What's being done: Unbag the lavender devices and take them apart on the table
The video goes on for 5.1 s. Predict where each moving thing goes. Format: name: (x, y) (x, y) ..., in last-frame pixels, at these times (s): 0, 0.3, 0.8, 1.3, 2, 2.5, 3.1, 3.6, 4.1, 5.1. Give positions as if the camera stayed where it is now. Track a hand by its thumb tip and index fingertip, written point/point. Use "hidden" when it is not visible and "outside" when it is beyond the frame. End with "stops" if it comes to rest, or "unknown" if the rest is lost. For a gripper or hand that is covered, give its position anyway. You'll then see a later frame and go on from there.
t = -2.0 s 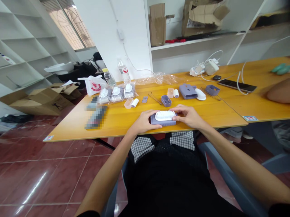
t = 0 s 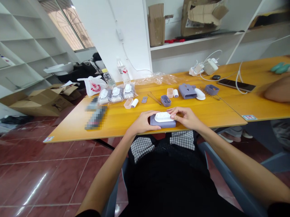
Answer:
lavender hollow device housing: (162, 122) (162, 123) (163, 122) (163, 122) (163, 121) (165, 120) (164, 121) (164, 120) (164, 118) (149, 107)
white oval brush: (164, 116) (163, 117) (164, 116) (164, 117) (164, 116) (165, 114) (165, 115) (174, 108) (175, 108) (169, 114)
left hand: (162, 129)/(162, 115) (162, 129)/(162, 115) (162, 129)/(160, 115) (163, 130)/(160, 116) (163, 128)/(161, 114) (163, 128)/(161, 114) (163, 129)/(161, 113) (162, 128)/(161, 113) (162, 126)/(161, 112) (157, 114)/(149, 107)
right hand: (170, 117)/(172, 119) (168, 117)/(169, 118) (164, 124)/(162, 113) (166, 121)/(166, 116) (166, 117)/(164, 114) (168, 116)/(171, 118) (169, 115)/(171, 118) (175, 111)/(178, 114) (179, 108)/(181, 109) (172, 119)/(165, 112)

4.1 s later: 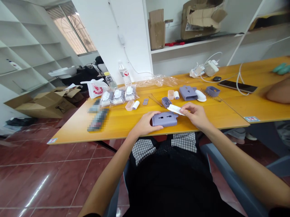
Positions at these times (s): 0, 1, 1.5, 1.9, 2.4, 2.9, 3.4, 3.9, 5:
lavender hollow device housing: (164, 120) (150, 109) (151, 107) (151, 105) (155, 105) (154, 105) (154, 105) (154, 105) (147, 104)
white oval brush: (175, 110) (170, 116) (158, 112) (158, 107) (160, 106) stops
left hand: (163, 127)/(161, 114) (158, 116)/(150, 109) (151, 115)/(149, 108) (150, 117)/(151, 108) (152, 117)/(153, 106) (148, 116)/(147, 110) (148, 116)/(147, 110) (148, 116)/(147, 110) (151, 117)/(149, 111)
right hand: (179, 110)/(182, 111) (173, 120)/(166, 114) (163, 118)/(160, 114) (163, 112)/(162, 111) (165, 114)/(162, 106) (168, 119)/(170, 110) (168, 119)/(172, 109) (168, 119)/(171, 109) (164, 112)/(163, 102)

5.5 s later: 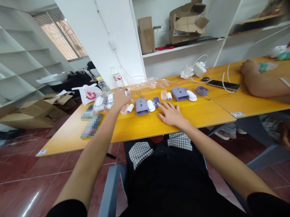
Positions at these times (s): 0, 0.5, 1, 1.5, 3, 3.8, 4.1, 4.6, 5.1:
lavender device with white brush: (127, 95) (128, 90) (128, 85) (158, 119) (152, 120) (153, 119) (152, 118) (153, 117) (155, 116)
clear plastic bag: (128, 96) (129, 91) (129, 85) (163, 118) (157, 118) (156, 118) (155, 117) (155, 116) (153, 115)
right hand: (159, 113)/(157, 104) (158, 114)/(157, 104) (158, 114)/(157, 103) (170, 103)/(167, 99) (177, 104)/(178, 105) (168, 116)/(169, 118) (165, 115)/(161, 112) (167, 115)/(162, 110) (168, 112)/(163, 105)

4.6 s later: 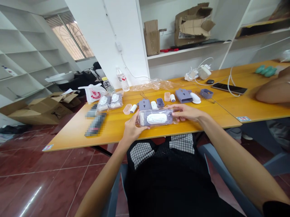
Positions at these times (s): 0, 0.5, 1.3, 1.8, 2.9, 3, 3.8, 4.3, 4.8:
lavender device with white brush: (156, 118) (157, 116) (186, 107) (175, 110) (158, 111) (155, 111) stops
clear plastic bag: (158, 117) (156, 116) (137, 75) (140, 79) (136, 90) stops
translucent pink cap: hidden hidden (173, 110) (162, 112) (145, 113) (142, 114) stops
left hand: (149, 127)/(140, 109) (144, 120)/(142, 113) (123, 90)/(117, 90) (136, 91)/(134, 89) (141, 119)/(145, 114) (141, 122)/(143, 116) stops
right hand: (170, 116)/(166, 111) (172, 114)/(166, 107) (190, 96)/(190, 98) (178, 103)/(180, 106) (167, 118)/(166, 104) (170, 118)/(168, 104) (174, 117)/(170, 110) stops

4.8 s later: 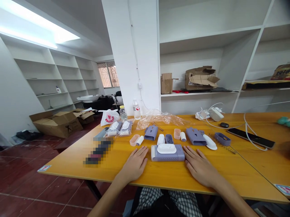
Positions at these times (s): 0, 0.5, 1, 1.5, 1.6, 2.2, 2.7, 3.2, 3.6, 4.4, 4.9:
lavender device with white brush: (168, 152) (168, 152) (168, 152) (168, 159) (167, 159) (169, 158) (169, 160) (171, 157) stops
translucent pink cap: (154, 153) (154, 153) (154, 153) (152, 159) (152, 160) (154, 160) (153, 161) (137, 153) (129, 154) (130, 150) (136, 152)
left hand: (146, 159)/(149, 149) (144, 160)/(150, 146) (155, 170)/(152, 152) (158, 171)/(156, 154) (161, 171)/(160, 150) (162, 170)/(161, 148) (160, 172)/(160, 150) (135, 152)/(135, 144) (127, 147)/(128, 145) (134, 152)/(133, 141) (141, 152)/(139, 147)
right hand: (185, 161)/(180, 151) (185, 161)/(178, 152) (186, 162)/(179, 149) (180, 169)/(173, 149) (175, 169)/(170, 150) (173, 168)/(170, 150) (174, 169)/(171, 150) (175, 167)/(172, 150) (175, 167)/(172, 150) (175, 167)/(172, 150) (175, 168)/(171, 146)

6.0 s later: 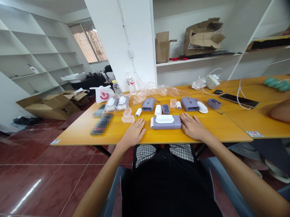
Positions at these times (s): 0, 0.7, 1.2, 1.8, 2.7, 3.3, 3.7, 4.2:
lavender device with white brush: (166, 122) (166, 122) (166, 122) (169, 123) stops
left hand: (145, 130)/(146, 122) (145, 130)/(146, 122) (155, 129)/(153, 115) (159, 133)/(158, 117) (156, 134)/(158, 121) (154, 133)/(158, 119) (152, 131)/(156, 121) (153, 133)/(157, 121)
right hand: (181, 124)/(178, 116) (182, 124)/(178, 117) (183, 125)/(178, 114) (177, 130)/(176, 114) (178, 128)/(176, 114) stops

